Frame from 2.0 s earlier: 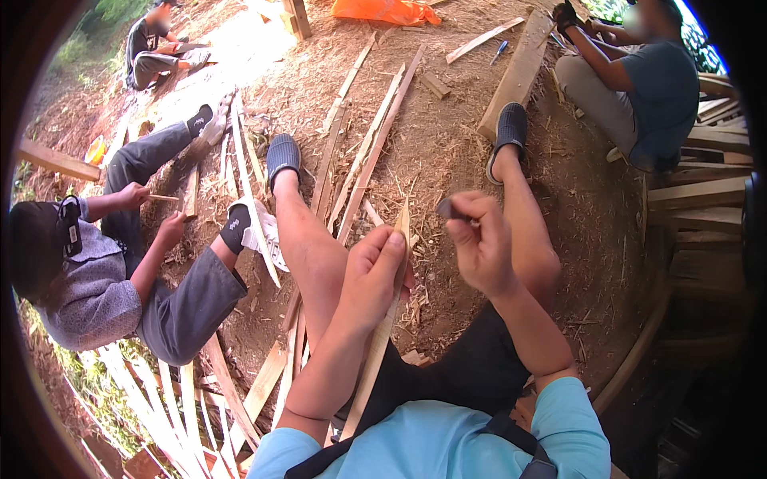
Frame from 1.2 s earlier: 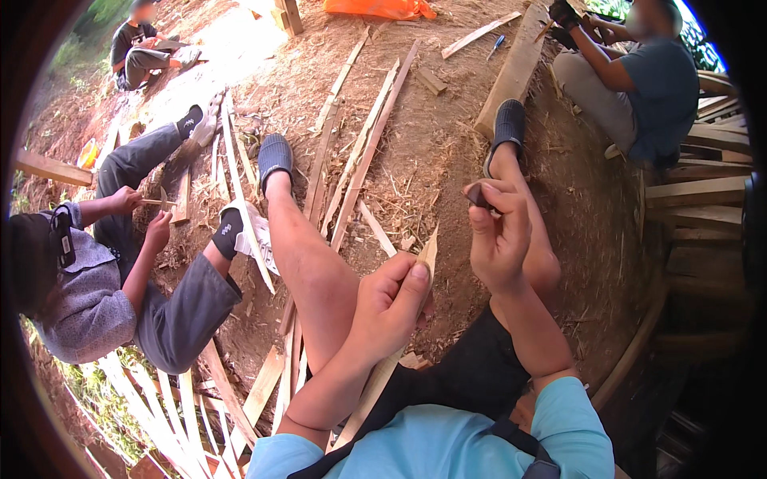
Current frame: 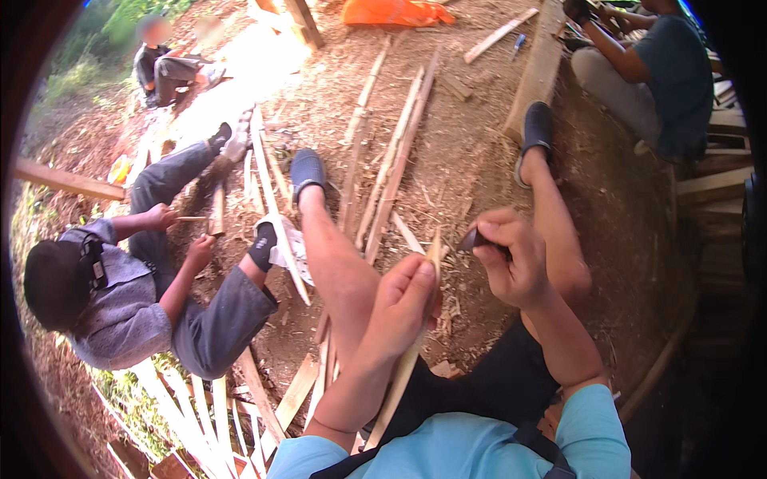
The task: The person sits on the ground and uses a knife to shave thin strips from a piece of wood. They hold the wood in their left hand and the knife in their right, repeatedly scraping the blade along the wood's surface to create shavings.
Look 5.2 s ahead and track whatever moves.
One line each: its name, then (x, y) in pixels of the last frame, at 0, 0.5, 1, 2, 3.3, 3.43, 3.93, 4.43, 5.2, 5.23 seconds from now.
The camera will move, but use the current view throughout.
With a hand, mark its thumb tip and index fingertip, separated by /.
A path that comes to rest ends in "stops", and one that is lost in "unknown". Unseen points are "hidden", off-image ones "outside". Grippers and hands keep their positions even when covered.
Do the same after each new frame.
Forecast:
pointed wooden strip: (412, 348) (416, 352) (428, 367) (412, 346) stops
small carving knife: (477, 239) (454, 260) (507, 195) (449, 263) (448, 259) (442, 260) (450, 249) (445, 260) stops
left hand: (431, 263)/(440, 284) (437, 264)/(444, 278) (461, 285)/(462, 302) (429, 257)/(442, 273) (424, 260)/(434, 274) (421, 254)/(431, 270) (425, 256)/(431, 279) (422, 255)/(433, 270) stops
right hand: (477, 245)/(485, 233) (455, 271)/(462, 256) (512, 209)/(518, 199) (454, 271)/(458, 254) (452, 265)/(458, 255) (448, 269)/(453, 258) (456, 256)/(462, 246) (450, 269)/(455, 256) stops

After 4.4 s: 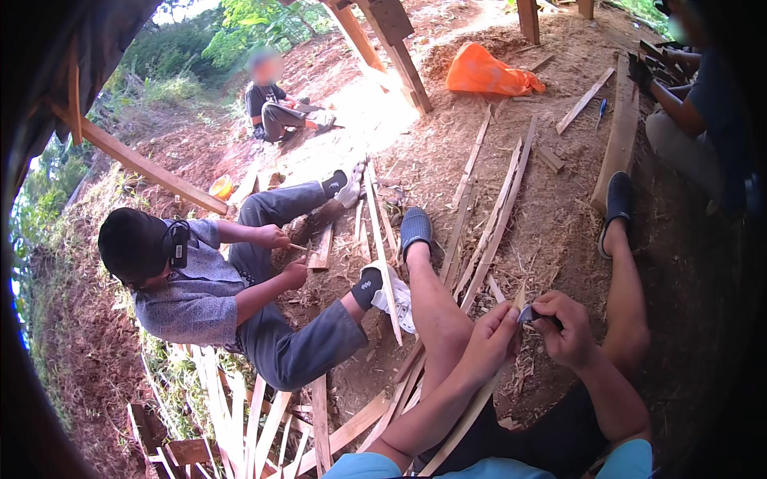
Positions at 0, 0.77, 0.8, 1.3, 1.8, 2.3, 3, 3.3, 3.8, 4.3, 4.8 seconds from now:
small carving knife: (532, 314) (533, 310) (533, 311) (532, 307) (533, 307) (533, 307) (530, 302) (533, 298) (526, 312) (527, 309) (530, 301)
right hand: (535, 321)/(541, 311) (537, 318)/(540, 308) (537, 318)/(540, 308) (537, 316)/(541, 305) (538, 316)/(542, 304) (538, 315)/(542, 304) (538, 310)/(543, 301) (546, 298)/(551, 290) (534, 320)/(537, 307) (534, 315)/(537, 306) (535, 309)/(541, 298)

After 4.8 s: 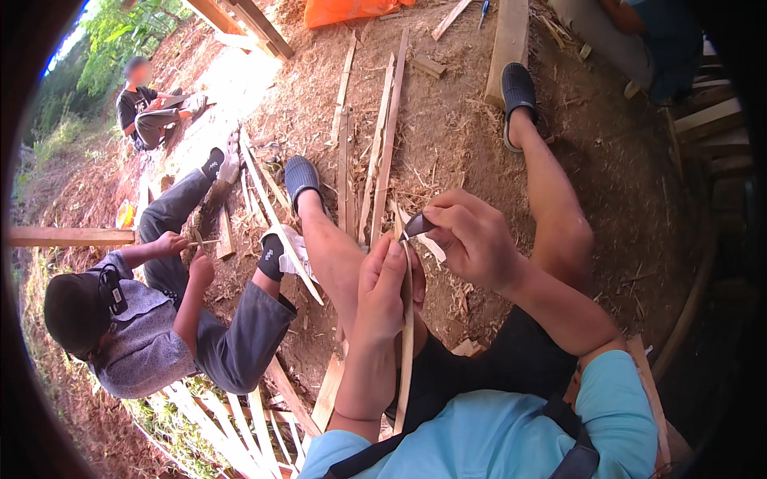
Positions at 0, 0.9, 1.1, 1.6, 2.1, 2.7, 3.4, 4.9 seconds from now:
pointed wooden strip: (409, 323) (409, 318) (410, 322) (413, 336) (406, 327) (337, 297) (397, 284) (417, 279)
small carving knife: (421, 224) (428, 229) (426, 228) (435, 214) (445, 200) (343, 87) (438, 138) (429, 173)
left hand: (391, 243)/(411, 258) (403, 238)/(420, 250) (403, 240)/(420, 252) (411, 233)/(426, 251) (409, 243)/(426, 252) (315, 154)/(339, 147) (398, 174)/(413, 189) (397, 167)/(418, 180)
right hand: (431, 231)/(433, 216) (440, 236)/(439, 224) (437, 233)/(439, 220) (440, 220)/(447, 206) (448, 214)/(453, 199) (352, 99)/(353, 90) (441, 152)/(441, 141) (442, 181)/(432, 163)

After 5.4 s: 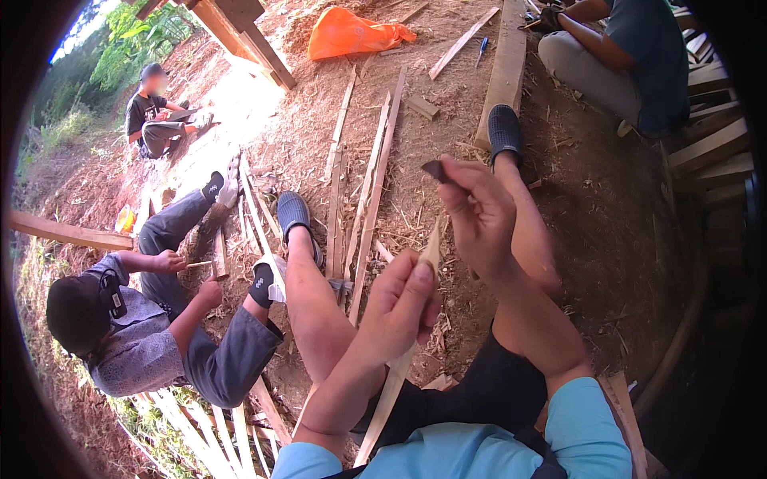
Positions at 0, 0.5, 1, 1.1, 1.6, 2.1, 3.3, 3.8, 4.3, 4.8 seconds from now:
pointed wooden strip: (405, 356) (377, 334) (380, 333) (382, 334) (382, 338) (386, 349) (388, 338) (404, 367) (378, 335) (395, 341)
small carving knife: (437, 171) (419, 223) (405, 240) (406, 242) (407, 244) (404, 249) (401, 247) (451, 193) (431, 226) (427, 245)
left hand: (425, 262)/(431, 282) (372, 237)/(386, 250) (375, 238)/(392, 252) (377, 239)/(394, 252) (377, 238)/(391, 252) (379, 254)/(392, 268) (379, 251)/(389, 247) (418, 277)/(424, 291) (381, 240)/(393, 248) (402, 252)/(408, 269)
right hand: (445, 184)/(442, 166) (423, 239)/(418, 218) (413, 247)/(407, 229) (414, 249)/(406, 232) (417, 248)/(408, 234) (416, 255)/(409, 236) (413, 255)/(404, 236) (451, 205)/(454, 186) (429, 239)/(437, 208) (427, 256)/(431, 234)

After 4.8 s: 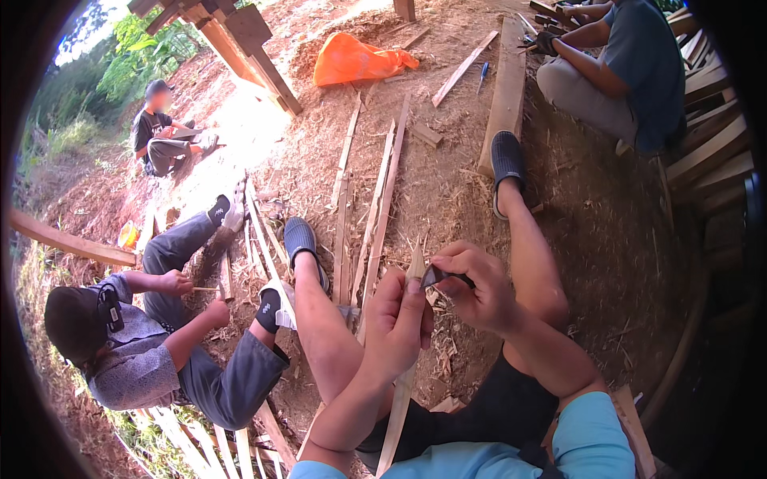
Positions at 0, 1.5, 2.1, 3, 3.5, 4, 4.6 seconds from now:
pointed wooden strip: (409, 365) (385, 372) (375, 374) (382, 374) (390, 365) (406, 368) (392, 366)
small carving knife: (437, 274) (421, 259) (441, 224) (435, 235) (403, 270) (411, 267) (404, 277)
left hand: (414, 281)/(419, 297) (394, 286)/(407, 299) (380, 294)/(394, 319) (376, 279)/(394, 325) (376, 274)/(390, 292) (385, 279)/(402, 287) (382, 277)/(400, 290)
right hand: (437, 284)/(441, 264) (423, 268)/(422, 250) (441, 240)/(438, 224) (430, 249)/(434, 232) (412, 279)/(410, 261) (420, 276)/(416, 258) (409, 287)/(411, 270)

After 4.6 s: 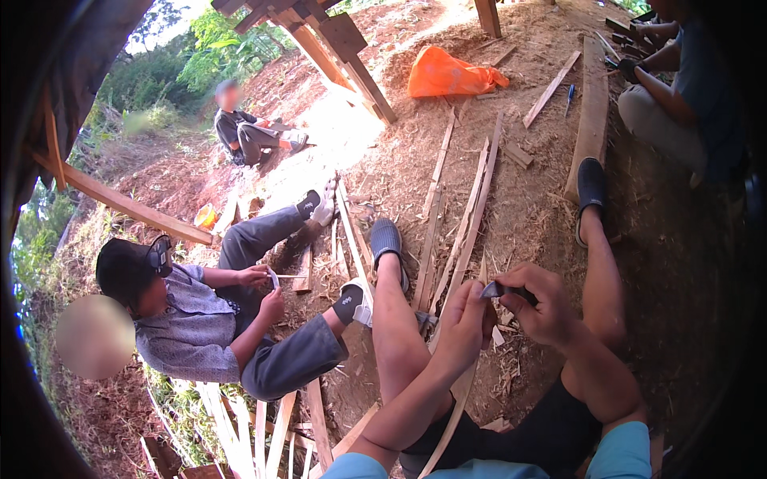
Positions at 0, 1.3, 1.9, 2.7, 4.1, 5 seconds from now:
pointed wooden strip: (470, 371) (461, 365) (459, 355) (475, 375) (472, 366) (477, 356)
small carving knife: (497, 289) (534, 268) (526, 269) (533, 276) hidden (509, 267)
left hand: (477, 286)/(491, 301) (472, 275)/(481, 297) (476, 275)/(483, 283) (514, 284)/(517, 292) (509, 274)/(503, 268) (493, 268)/(502, 275)
right hand: (501, 298)/(504, 283) (531, 279)/(537, 265) (522, 279)/(526, 262) (528, 285)/(532, 269) (528, 272)/(529, 257) (513, 275)/(515, 263)

